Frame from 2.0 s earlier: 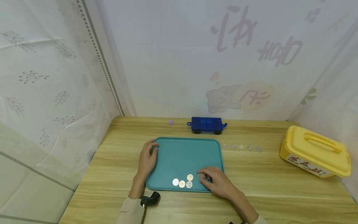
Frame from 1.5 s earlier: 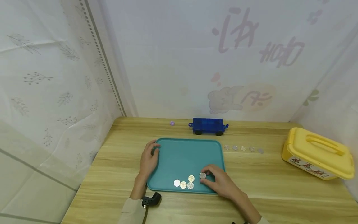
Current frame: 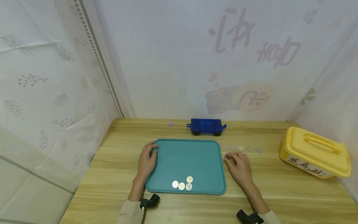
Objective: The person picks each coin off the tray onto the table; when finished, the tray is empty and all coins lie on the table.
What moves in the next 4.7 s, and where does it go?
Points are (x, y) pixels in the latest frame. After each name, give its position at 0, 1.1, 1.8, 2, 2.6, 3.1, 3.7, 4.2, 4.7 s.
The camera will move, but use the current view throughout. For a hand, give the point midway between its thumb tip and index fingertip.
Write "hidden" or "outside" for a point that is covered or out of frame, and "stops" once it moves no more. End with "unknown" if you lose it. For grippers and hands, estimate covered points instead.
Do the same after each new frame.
right hand: (222, 159) (224, 160) (224, 159) (224, 159) (225, 159) (225, 159) (213, 162) (189, 176) (185, 180)

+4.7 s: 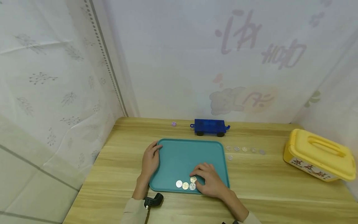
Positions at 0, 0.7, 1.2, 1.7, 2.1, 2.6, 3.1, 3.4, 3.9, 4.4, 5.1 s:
gold coin: (193, 179) (193, 177) (193, 176) (192, 176) (196, 171) (215, 164) (236, 160) (241, 158) stops
right hand: (189, 180) (188, 179) (186, 178) (187, 179) (190, 175) (210, 167) (231, 160) (236, 159) stops

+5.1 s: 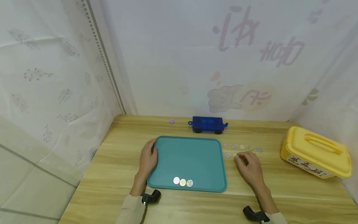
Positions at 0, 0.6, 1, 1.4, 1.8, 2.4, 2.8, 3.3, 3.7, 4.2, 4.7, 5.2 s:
silver coin: (190, 183) (190, 183) (190, 183) (190, 179) (191, 176) (191, 174) (192, 172) (229, 158) (242, 160) (244, 156) stops
right hand: (234, 158) (207, 168) (186, 184) (184, 182) (185, 179) (184, 177) (187, 175) (223, 161) (238, 160) (240, 157) stops

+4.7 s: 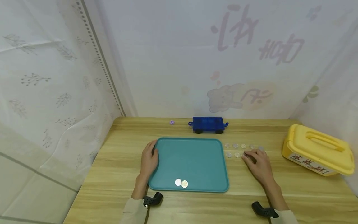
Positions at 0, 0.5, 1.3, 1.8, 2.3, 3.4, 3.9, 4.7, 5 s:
gold coin: (185, 184) (185, 184) (185, 184) (184, 183) (187, 176) (189, 177) (188, 176) (207, 166) (228, 159)
right hand: (241, 156) (243, 155) (203, 170) (179, 186) (180, 179) (183, 179) (180, 179) (201, 169) (223, 160)

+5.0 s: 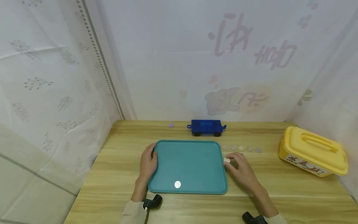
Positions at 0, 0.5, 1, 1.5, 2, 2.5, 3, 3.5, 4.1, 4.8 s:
gold coin: (227, 160) (251, 157) stops
silver coin: (177, 184) (177, 184) (177, 184) (177, 184) (177, 184) (177, 184) (177, 184) (178, 181) (198, 168) (252, 159)
right hand: (222, 162) (245, 159) (247, 158) (252, 156) (220, 164) (179, 182) (172, 187) (172, 185) (192, 172) (248, 158)

